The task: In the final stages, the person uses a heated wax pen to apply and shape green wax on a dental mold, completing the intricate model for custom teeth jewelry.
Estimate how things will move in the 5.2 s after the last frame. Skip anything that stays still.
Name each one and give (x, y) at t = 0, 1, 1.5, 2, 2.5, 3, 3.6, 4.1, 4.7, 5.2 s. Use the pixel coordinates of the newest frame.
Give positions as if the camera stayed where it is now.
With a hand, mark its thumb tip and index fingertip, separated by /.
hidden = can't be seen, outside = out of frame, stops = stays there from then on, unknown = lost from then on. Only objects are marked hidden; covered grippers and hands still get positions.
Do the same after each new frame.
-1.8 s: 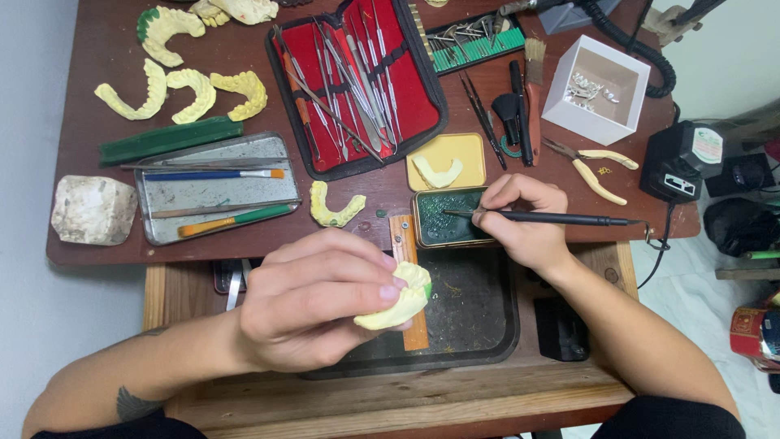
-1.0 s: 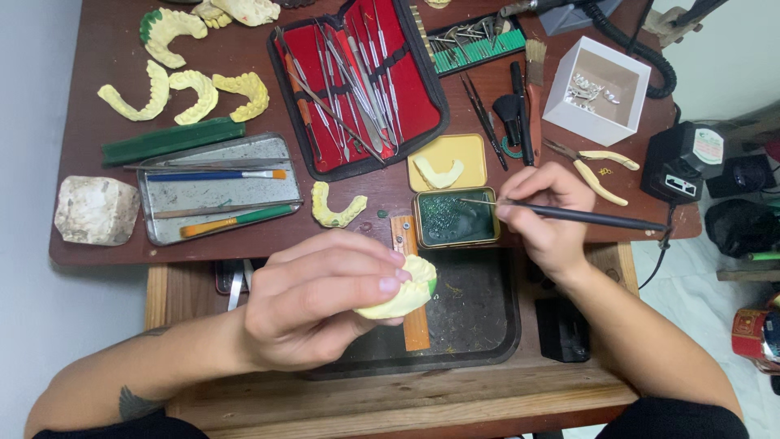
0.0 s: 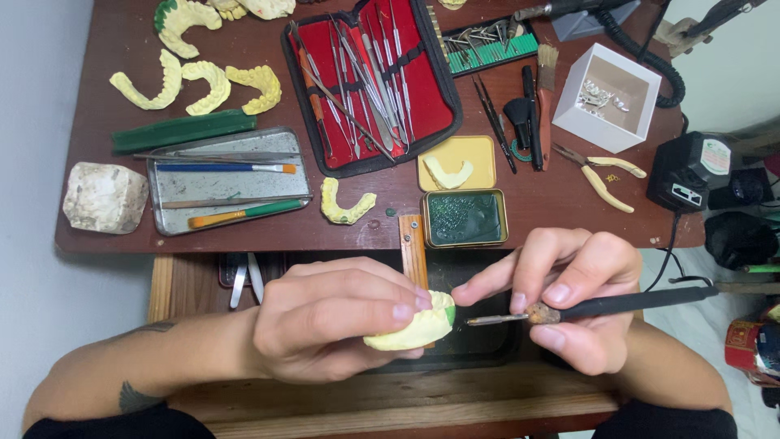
left hand: (418, 351)/(406, 313) (402, 354)/(407, 323) (399, 354)/(409, 324) (400, 355)/(409, 325) (398, 354)/(406, 327) stops

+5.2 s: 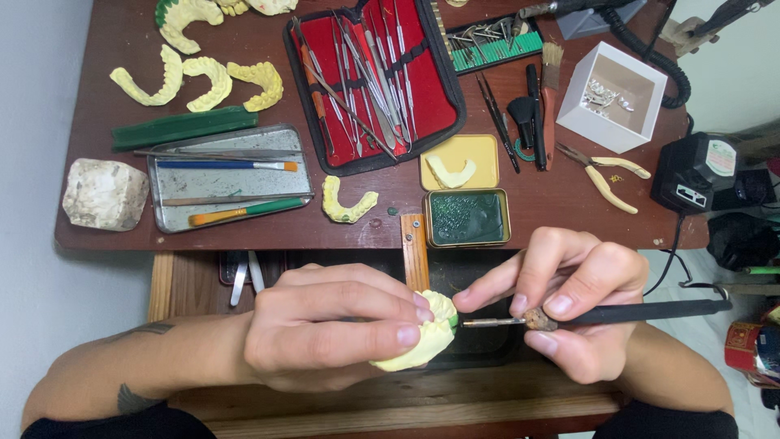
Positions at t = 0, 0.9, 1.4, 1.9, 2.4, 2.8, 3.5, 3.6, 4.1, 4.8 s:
yellow dental mold with green wax spot: (424, 334) (425, 335) (425, 335) (425, 335) (425, 335) (427, 336) (426, 336) (427, 336) (430, 331) (435, 302)
black heated wax pen: (602, 315) (602, 316) (602, 317) (602, 315) (601, 315) (603, 315) (602, 315) (602, 314) (606, 312) (626, 326)
left hand: (403, 357)/(409, 335) (406, 354)/(411, 336) (407, 355)/(411, 335) (405, 354)/(410, 335) (405, 354)/(413, 336) (404, 355)/(412, 338) (401, 354)/(411, 337) (404, 356)/(411, 337) (407, 354)/(413, 350) (395, 355)/(421, 361)
right hand: (536, 327)/(558, 310) (535, 328)/(561, 314) (533, 327)/(560, 313) (536, 329)/(561, 310) (534, 326)/(561, 312) (536, 326)/(562, 310) (534, 326)/(558, 310) (532, 327)/(560, 309) (545, 329)/(569, 305) (558, 336)/(586, 316)

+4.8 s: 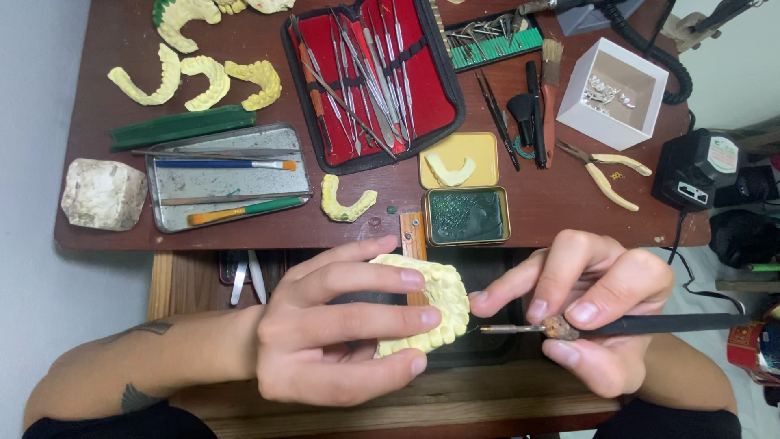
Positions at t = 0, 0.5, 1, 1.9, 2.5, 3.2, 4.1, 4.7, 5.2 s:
yellow dental mold with green wax spot: (433, 302) (428, 309) (423, 297) (424, 291) (381, 222) (384, 235) (383, 255) (382, 263) (384, 266)
black heated wax pen: (624, 326) (619, 329) (612, 312) (573, 222) stops
left hand: (392, 356)/(418, 362) (409, 369)/(422, 367) (389, 337)/(392, 334) (395, 304)/(391, 309) (400, 227)/(404, 191) (398, 243)/(404, 206) (401, 263)/(410, 228) (400, 270)/(407, 228) (402, 269)/(414, 232)
right hand: (556, 336)/(584, 316) (550, 337)/(578, 318) (550, 325)/(577, 303) (504, 214)/(521, 212) stops

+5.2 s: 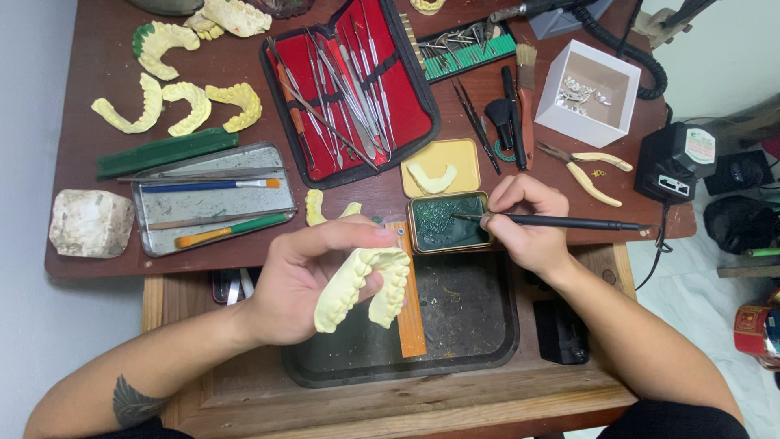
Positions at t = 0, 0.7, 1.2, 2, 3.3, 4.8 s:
yellow dental mold with green wax spot: (363, 279) (369, 278) (380, 267) (380, 257) (382, 261) (366, 303)
black heated wax pen: (555, 222) (555, 221) (554, 221) (553, 220) (553, 221) (567, 290)
left hand: (382, 280)/(390, 243) (381, 282)/(390, 239) (390, 269)/(397, 229) (386, 259)/(397, 223) (386, 266)/(393, 225) (379, 302)/(390, 262)
right hand: (483, 216)/(504, 216) (482, 216)/(502, 216) (481, 216)/(503, 216) (480, 215)/(501, 216) (480, 215)/(500, 215) (505, 299)/(521, 279)

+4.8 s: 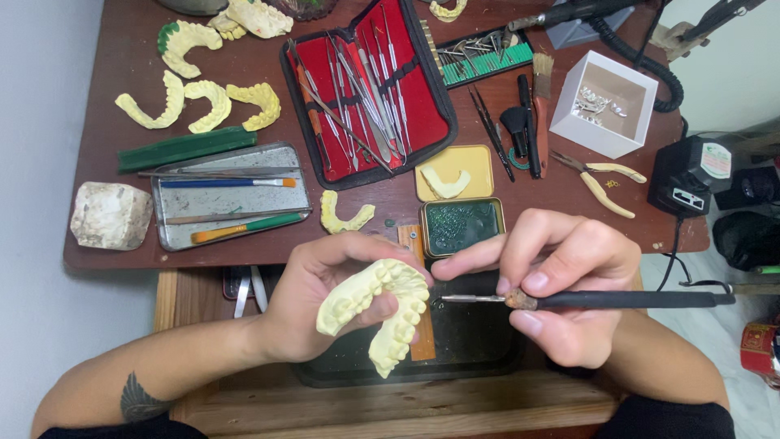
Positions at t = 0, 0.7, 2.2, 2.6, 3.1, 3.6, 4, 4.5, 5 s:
black heated wax pen: (587, 300) (587, 315) (582, 317) (583, 316) (583, 315) (585, 311) (583, 305) stops
left hand: (395, 305)/(406, 265) (397, 313)/(405, 274) (397, 311)/(399, 276) (396, 312)/(399, 275) (394, 309)/(400, 273) (392, 307)/(399, 275) (392, 309)/(400, 279) stops
right hand: (523, 306)/(541, 287) (513, 321)/(527, 307) (508, 325)/(527, 310) (510, 322)/(527, 310) (511, 321)/(527, 307) (512, 318)/(528, 304) (518, 318)/(528, 298) stops

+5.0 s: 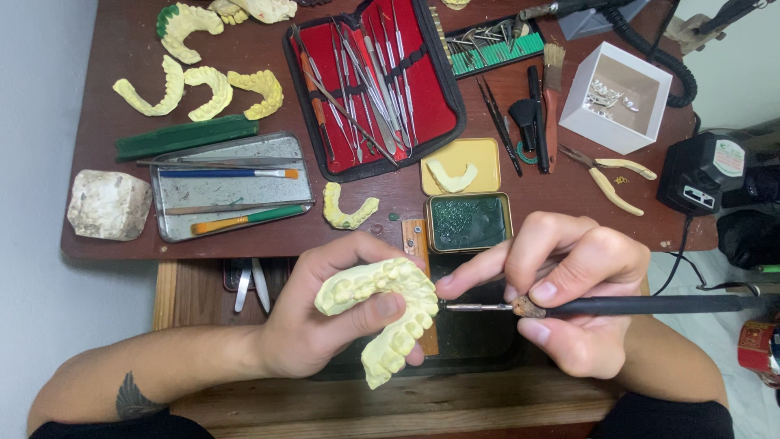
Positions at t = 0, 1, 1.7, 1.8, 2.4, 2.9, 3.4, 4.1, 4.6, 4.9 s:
yellow dental mold with green wax spot: (386, 310) (387, 311) (385, 300) (384, 296) (405, 261) (404, 256) (405, 257) (411, 255) (409, 287) (398, 271)
black heated wax pen: (604, 305) (604, 303) (610, 249) (602, 236) (571, 229) stops
left hand: (399, 305)/(411, 277) (400, 306)/(412, 277) (399, 301)/(419, 271) (398, 294)/(418, 264) (420, 262)/(436, 217) (416, 260)/(435, 224) (413, 258)/(388, 262) (418, 280)/(407, 272) (421, 301)/(405, 283) (418, 275)/(404, 274)
right hand: (533, 317)/(549, 298) (532, 314)/(551, 296) (537, 252)/(561, 233) (527, 233)/(550, 221) (498, 221)/(515, 218) stops

